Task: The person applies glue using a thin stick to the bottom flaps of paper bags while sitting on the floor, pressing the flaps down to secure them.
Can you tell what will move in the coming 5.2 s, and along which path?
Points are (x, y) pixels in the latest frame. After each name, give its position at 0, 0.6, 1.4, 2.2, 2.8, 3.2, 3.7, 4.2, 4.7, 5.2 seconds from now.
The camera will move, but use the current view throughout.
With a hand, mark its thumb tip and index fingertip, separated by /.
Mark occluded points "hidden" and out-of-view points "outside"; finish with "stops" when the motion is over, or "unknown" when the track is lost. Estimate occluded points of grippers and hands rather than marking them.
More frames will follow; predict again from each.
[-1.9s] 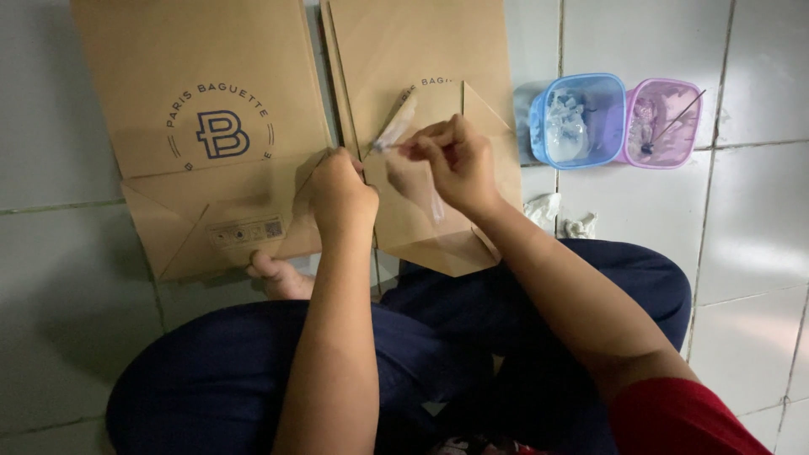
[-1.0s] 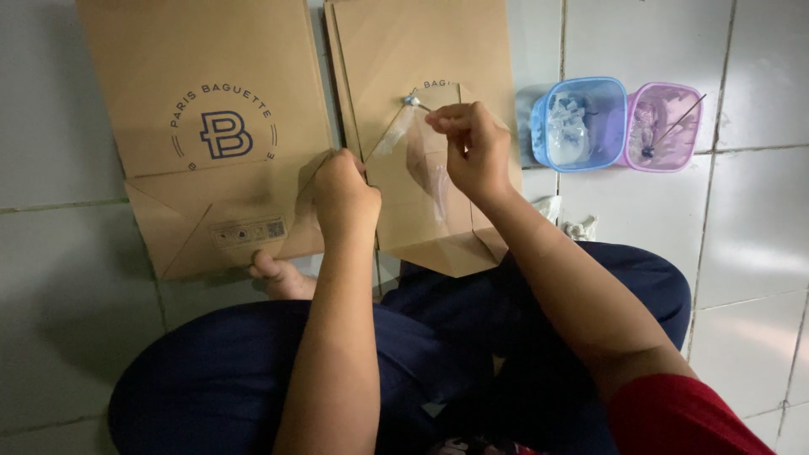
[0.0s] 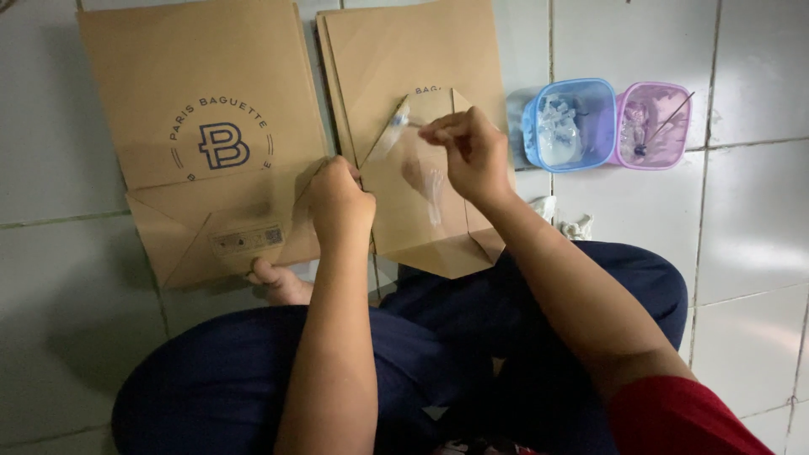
thin glue stick with padded tip: (430, 129) (581, 81) (574, 119) (615, 113) (496, 135) (460, 141) (477, 135) (478, 132) (486, 128) (497, 120)
brown Paris Baguette paper bag: (420, 129) (427, 137) (435, 132) stops
left hand: (359, 196)/(351, 179) (349, 187)/(358, 176) (404, 167)/(385, 119) (405, 161)/(381, 121) (426, 153)/(406, 100) (418, 151)/(411, 99) (415, 150)/(411, 101) (420, 154)/(416, 101) (423, 154)/(416, 99) (424, 146)/(414, 98)
right hand: (435, 130)/(449, 133) (635, 80)/(638, 97) (574, 116)/(583, 118) (639, 93)/(650, 113) (498, 142)/(513, 153) (453, 160)/(469, 176) (474, 146)/(486, 172) (475, 146)/(489, 172) (493, 136)/(500, 156) (512, 124)/(514, 147)

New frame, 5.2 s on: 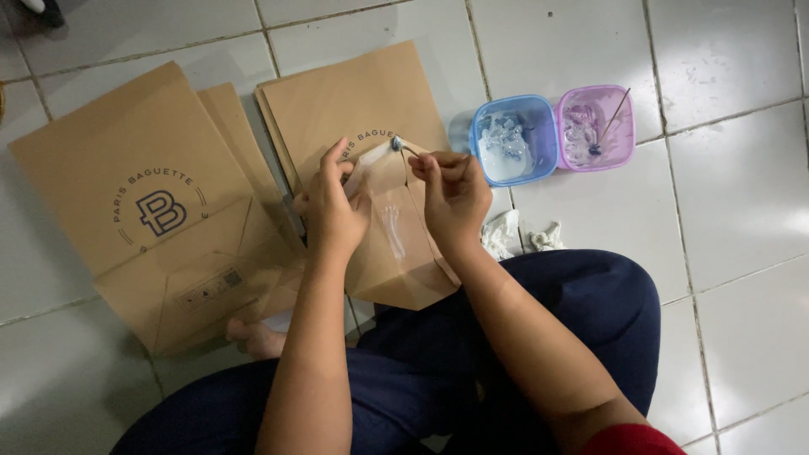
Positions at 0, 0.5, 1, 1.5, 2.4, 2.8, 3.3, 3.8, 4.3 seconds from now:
thin glue stick with padded tip: (416, 155) (406, 160) (401, 165) (387, 175) (394, 175) (557, 129) (518, 146) (530, 137) (521, 141)
right hand: (431, 156)/(439, 178) (412, 161)/(428, 188) (403, 170)/(416, 196) (396, 176)/(403, 195) (410, 169)/(418, 189) (565, 118)/(588, 142) (517, 137)/(527, 142) (563, 106)/(568, 126) (531, 120)/(538, 132)

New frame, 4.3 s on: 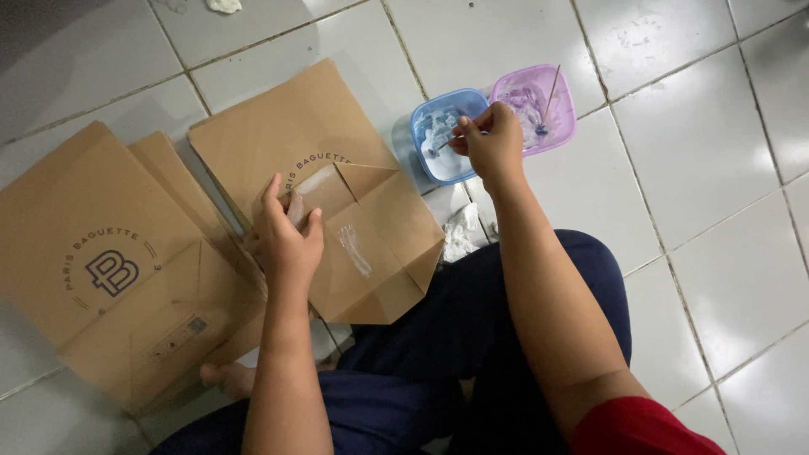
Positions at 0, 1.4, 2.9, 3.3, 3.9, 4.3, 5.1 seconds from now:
thin glue stick with padded tip: (458, 136) (363, 171) (344, 164) (361, 166) (358, 165) (367, 163) (373, 168)
left hand: (315, 213)/(277, 176) (309, 212)/(269, 176) (317, 193)/(277, 155) stops
right hand: (463, 114)/(472, 125) (361, 167)/(376, 171) (351, 162)/(357, 166) (361, 162)/(364, 165) (357, 162)/(362, 165) (367, 160)/(369, 163) (370, 153)/(378, 158)

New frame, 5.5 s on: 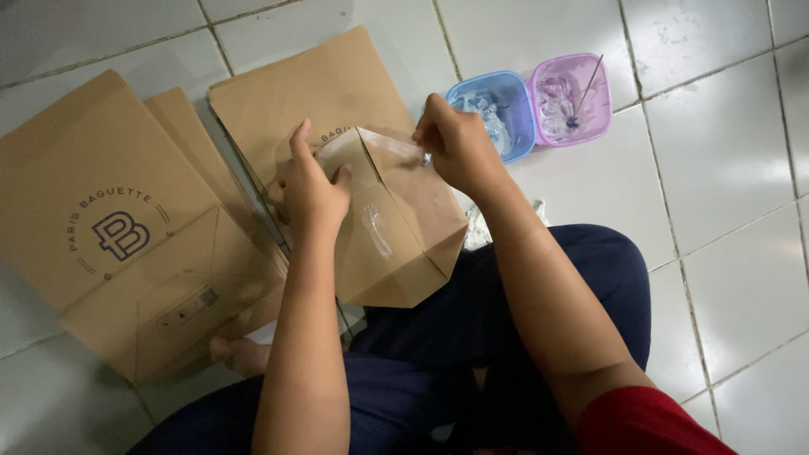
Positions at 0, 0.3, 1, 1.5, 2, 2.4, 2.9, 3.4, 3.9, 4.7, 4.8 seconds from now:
thin glue stick with padded tip: (427, 145) (430, 144) (404, 139) (394, 137) (398, 141) (411, 143) (465, 111) (507, 99) stops
brown Paris Baguette paper bag: (343, 162) (343, 162) (343, 161) (343, 162) (345, 164) (345, 164) (344, 160) (363, 164) (359, 182) (351, 166) (349, 163)
crumpled white wiping cloth: (477, 229) (477, 229) (477, 229) (477, 229) (477, 229) (477, 229) (477, 229) (477, 229) (474, 251) (476, 218) (446, 211)
left hand: (343, 167)/(302, 125) (343, 168)/(302, 124) (343, 168)/(303, 124) (343, 174)/(304, 125) (343, 174)/(308, 127) (342, 175)/(305, 127) (343, 170)/(311, 119) (388, 196)/(353, 137) (354, 216)/(354, 189) (346, 227)/(352, 221) (327, 220)/(331, 219)
right hand: (422, 133)/(424, 135) (422, 131)/(426, 131) (401, 133)/(411, 138) (402, 132)/(408, 140) (404, 137)/(409, 143) (413, 136)/(416, 142) (489, 103)/(491, 101) (544, 111)/(552, 106) (456, 221)/(480, 210) (479, 205)/(489, 200) (463, 198)/(465, 198)

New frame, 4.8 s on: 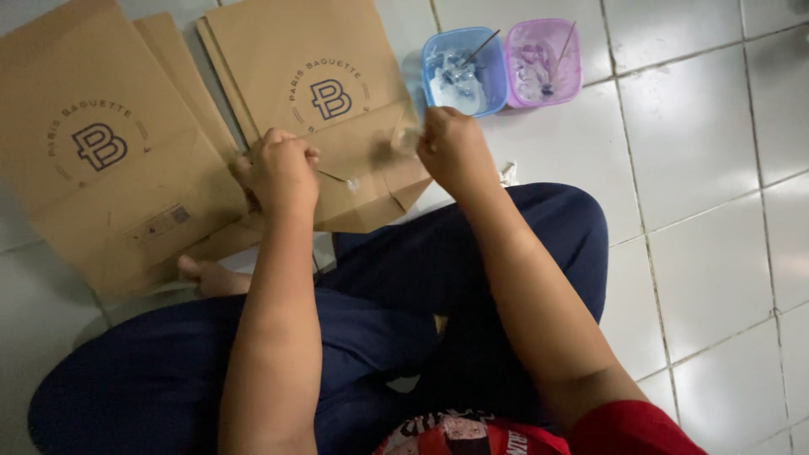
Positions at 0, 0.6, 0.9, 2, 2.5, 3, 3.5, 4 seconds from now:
crumpled white wiping cloth: (411, 136) (306, 135) (279, 144) (391, 99) (389, 128) (376, 150) (374, 148) (314, 158)
left hand: (304, 157)/(308, 158) (252, 142)/(233, 129) (254, 145)/(231, 124) (336, 159)/(337, 125) (336, 162)/(338, 129) (331, 161)/(334, 131) (309, 169)/(330, 129) (286, 170)/(290, 147)
right hand: (433, 138)/(434, 138) (314, 171)/(315, 158) (289, 168)/(303, 165) (399, 122)/(398, 114) (401, 150)/(397, 151) (383, 179)/(382, 174) (389, 170)/(383, 167) (318, 170)/(330, 176)

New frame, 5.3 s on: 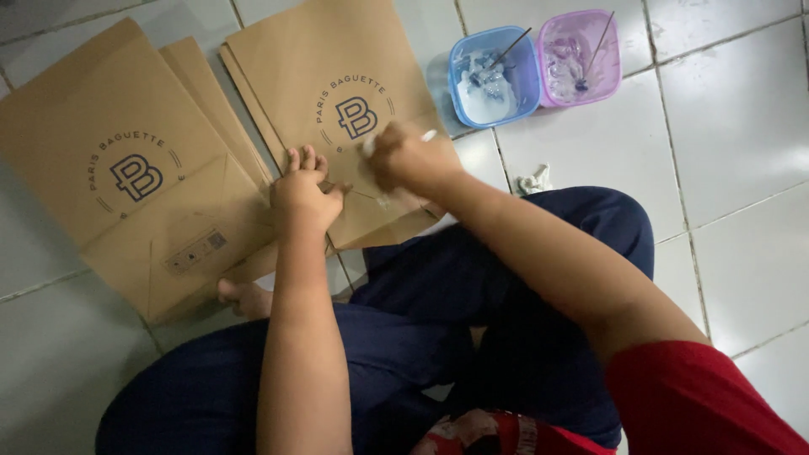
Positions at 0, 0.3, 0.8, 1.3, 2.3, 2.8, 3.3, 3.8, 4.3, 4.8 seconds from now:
brown Paris Baguette paper bag: (355, 120) (354, 120) (347, 118) (360, 125) (362, 130) (359, 126) (363, 126) (361, 130) (355, 98) (350, 88)
crumpled white wiping cloth: (372, 148) (410, 155) (417, 100) (389, 137) (334, 186) (426, 136) (411, 184) (465, 149) stops
left hand: (346, 184)/(325, 161) (350, 185)/(323, 162) (346, 184)/(321, 160) (315, 185)/(322, 163) (311, 189)/(318, 153) (314, 189)/(318, 157) (311, 193)/(316, 156) (310, 190)/(310, 185) (357, 221)/(312, 206) (367, 230)/(354, 235)
right hand: (391, 159)/(386, 160) (430, 172)/(424, 177) (423, 123)/(422, 123) (393, 166)/(395, 163) (358, 198)/(344, 197) (422, 181)/(415, 165) (418, 221)/(411, 194) (449, 180)/(463, 172) (435, 189)/(442, 170) (435, 191)/(434, 180)

